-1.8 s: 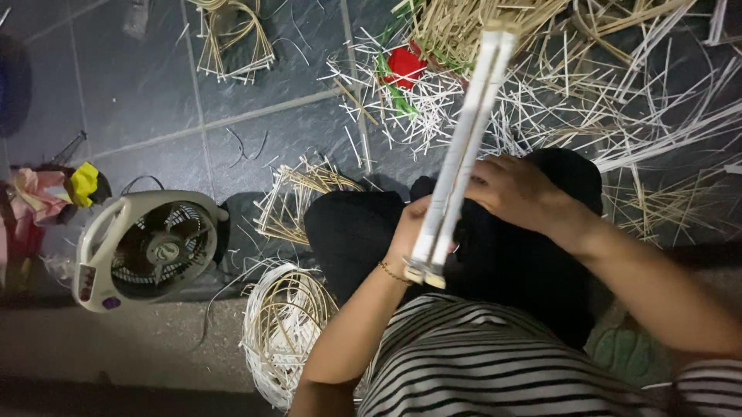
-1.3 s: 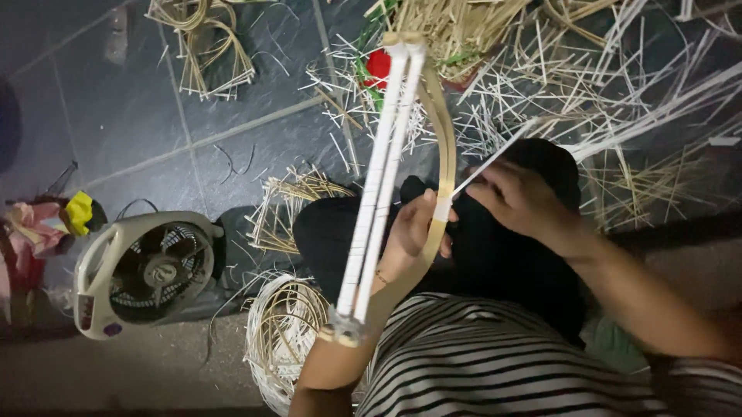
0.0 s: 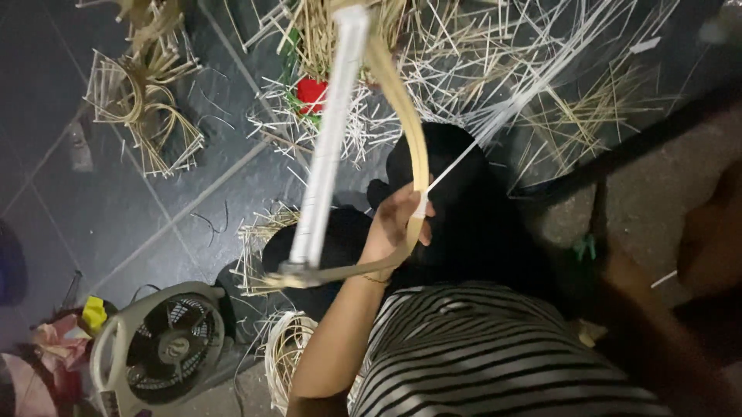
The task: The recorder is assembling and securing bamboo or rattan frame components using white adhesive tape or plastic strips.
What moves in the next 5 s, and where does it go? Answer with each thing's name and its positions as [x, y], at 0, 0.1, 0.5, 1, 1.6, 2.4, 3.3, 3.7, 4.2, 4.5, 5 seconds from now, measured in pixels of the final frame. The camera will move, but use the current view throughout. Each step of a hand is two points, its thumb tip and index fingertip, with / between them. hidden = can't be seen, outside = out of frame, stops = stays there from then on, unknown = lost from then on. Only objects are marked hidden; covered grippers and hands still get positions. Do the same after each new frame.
U-shaped bamboo frame with white crossbars: [419, 180] [418, 174] [420, 166] [296, 190] [300, 194] [351, 157] [370, 194] [350, 205] [380, 242] stops
green-handled scissors: [591, 237] [586, 244] [483, 217] [603, 245] hidden hidden hidden hidden hidden hidden hidden
white binding strip: hidden hidden hidden hidden hidden [489, 127] [406, 202] [397, 190] [388, 175] [383, 186] [435, 294]
left hand: [415, 194]/[432, 187] [416, 195]/[431, 184] [419, 194]/[435, 190] [317, 191]/[343, 189] [325, 231]/[323, 227] [364, 194]/[365, 191] [371, 230]/[376, 225] [340, 235]/[348, 233] [349, 253]/[357, 259] [352, 254]/[359, 266] [360, 251]/[366, 255]
right hand: [592, 260]/[604, 241] [569, 250]/[583, 230] [484, 243]/[501, 210] [615, 270]/[630, 260] [491, 132]/[497, 131] [463, 104]/[455, 107] [416, 206]/[418, 201] [499, 174]/[475, 162] [384, 198]/[374, 196] [381, 202]/[372, 200] [392, 275]/[382, 275]

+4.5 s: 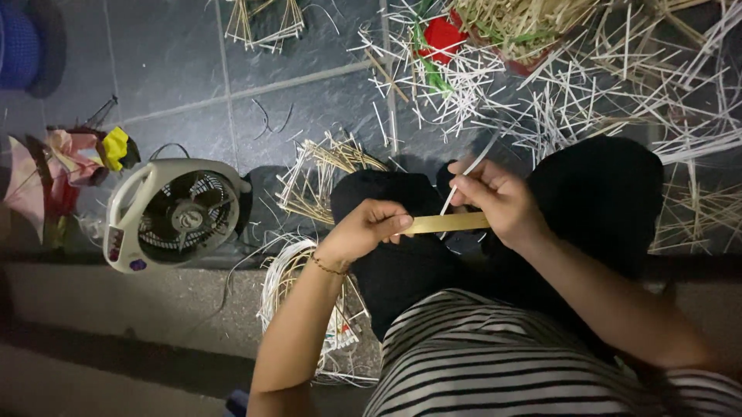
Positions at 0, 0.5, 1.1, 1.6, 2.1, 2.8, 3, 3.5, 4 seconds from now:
U-shaped bamboo frame with white crossbars: [443, 222] [451, 221] [441, 221] [448, 220] [453, 227] [457, 215] [459, 212] [454, 226] [465, 228]
white binding strip: [473, 166] [486, 300] [522, 275] [434, 160] [435, 163] [438, 228] [456, 283] [471, 199] [492, 153]
left hand: [409, 220]/[409, 235] [419, 220]/[421, 227] [423, 236]/[429, 214] [427, 232]/[430, 212] [431, 241]/[433, 222] [432, 227]/[434, 213] [432, 227]/[433, 210] [442, 248]/[438, 227] [435, 245]/[439, 223]
right hand: [463, 182]/[453, 174] [445, 260]/[438, 257] [440, 245]/[437, 240] [429, 200]/[441, 200] [431, 195]/[442, 201] [447, 256]/[435, 249] [439, 270]/[440, 258] [440, 199]/[446, 188] [498, 141]/[502, 154]

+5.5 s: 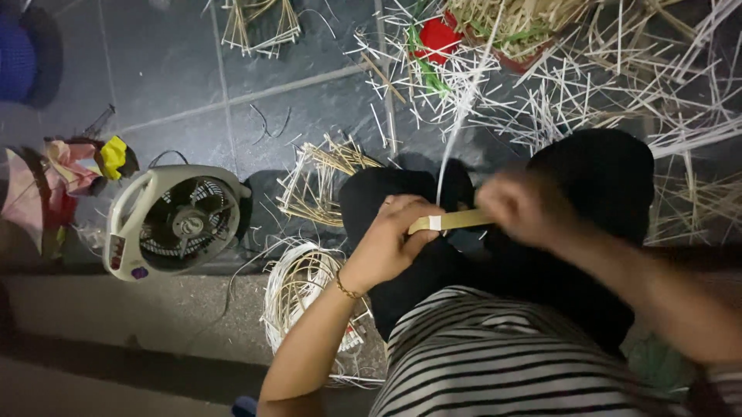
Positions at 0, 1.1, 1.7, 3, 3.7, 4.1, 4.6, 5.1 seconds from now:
U-shaped bamboo frame with white crossbars: [461, 219] [465, 224] [434, 169] [448, 180] [457, 187] [464, 197] [459, 182] [449, 155]
white binding strip: [458, 127] [529, 190] [454, 186] [560, 165] [559, 173] [574, 182] [560, 175] [529, 141]
left hand: [434, 237]/[441, 216] [432, 242]/[447, 219] [414, 191]/[428, 189] [431, 204]/[445, 198] [432, 201]/[447, 198] stops
right hand: [480, 198]/[482, 190] [442, 196]/[452, 201] [483, 191]/[479, 196] [453, 186]/[448, 170] [453, 204]/[451, 194] [454, 199]/[452, 184] [463, 189]/[462, 170] [453, 224]/[449, 215]

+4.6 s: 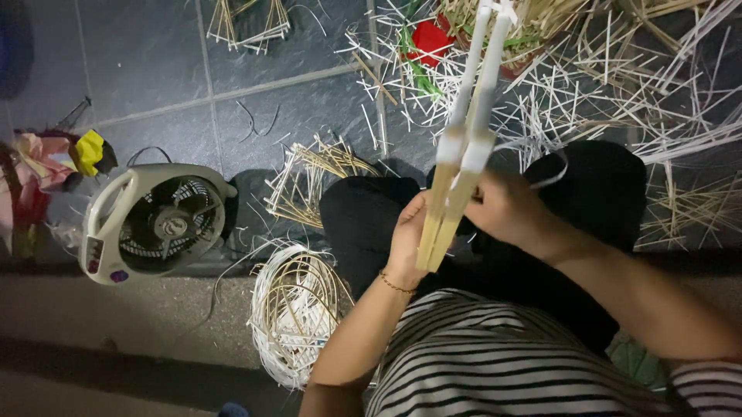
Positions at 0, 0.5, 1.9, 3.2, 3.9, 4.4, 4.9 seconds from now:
U-shaped bamboo frame with white crossbars: [454, 183] [444, 156] [411, 142] [536, 199] [535, 201] [533, 207] [538, 213]
green-handled scissors: hidden hidden hidden [570, 284] [561, 275] [587, 291] [567, 281]
white binding strip: [556, 176] [527, 143] [454, 211] [587, 215] [583, 217] [581, 190] [582, 226]
left hand: [431, 200]/[444, 197] [432, 203]/[441, 195] [412, 159]/[425, 160] [527, 172]/[535, 168] [526, 176]/[532, 171] [520, 176]/[529, 173] [525, 184]/[532, 181]
right hand: [459, 191]/[459, 170] [450, 225]/[446, 217] [485, 252]/[476, 272] [556, 319]/[565, 291] [545, 300]/[553, 285] [558, 299]/[569, 286] [545, 308]/[552, 280]

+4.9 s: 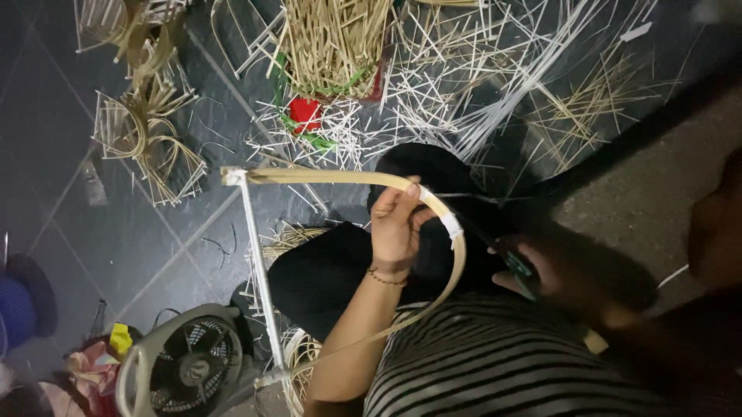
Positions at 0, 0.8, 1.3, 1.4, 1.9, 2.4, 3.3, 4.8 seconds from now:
U-shaped bamboo frame with white crossbars: [437, 206] [279, 205] [306, 229] [319, 229] [377, 213] [380, 240] [366, 241] [365, 242]
green-handled scissors: [501, 249] [598, 203] hidden hidden hidden hidden hidden hidden
white binding strip: hidden hidden hidden hidden [412, 159] [374, 181] [454, 304] [436, 279]
left hand: [412, 189]/[417, 183] [283, 223]/[304, 218] [307, 271]/[304, 256] [305, 266]/[308, 253] [332, 241]/[341, 238] [359, 252]/[364, 264] [359, 264]/[361, 249] [358, 261]/[358, 254]
right hand: [491, 284]/[492, 253] [582, 227]/[585, 203] [480, 158]/[486, 157] [475, 154]/[484, 154] [420, 122]/[411, 119] [372, 207]/[364, 206] [375, 265]/[368, 268] [364, 262]/[358, 261]

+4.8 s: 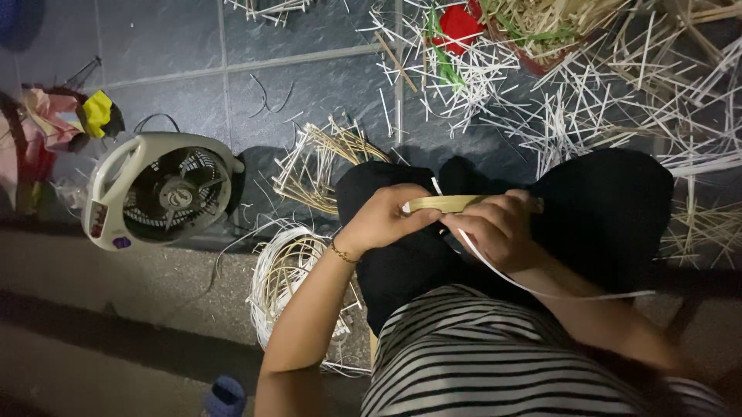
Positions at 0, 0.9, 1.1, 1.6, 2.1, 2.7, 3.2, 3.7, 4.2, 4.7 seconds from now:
white binding strip: [522, 287] [449, 166] [427, 167] [446, 207] [455, 152] [442, 207] [472, 146] [499, 139] [459, 236] [447, 133]
left hand: [435, 218]/[434, 209] [438, 220]/[443, 200] [443, 228]/[443, 204] [439, 210]/[444, 197] [444, 228]/[445, 212] [441, 218]/[449, 199] [442, 228]/[449, 214] [443, 219]/[453, 197] [443, 221]/[447, 208] [437, 220]/[451, 197]
right hand: [446, 222]/[448, 220] [439, 165]/[452, 171] [438, 197]/[447, 202] [453, 242]/[439, 235] [445, 183]/[456, 184] [470, 198]/[473, 199] [452, 196]/[457, 195] [470, 186]/[468, 187] [457, 235]/[456, 232] [448, 181]/[456, 184]

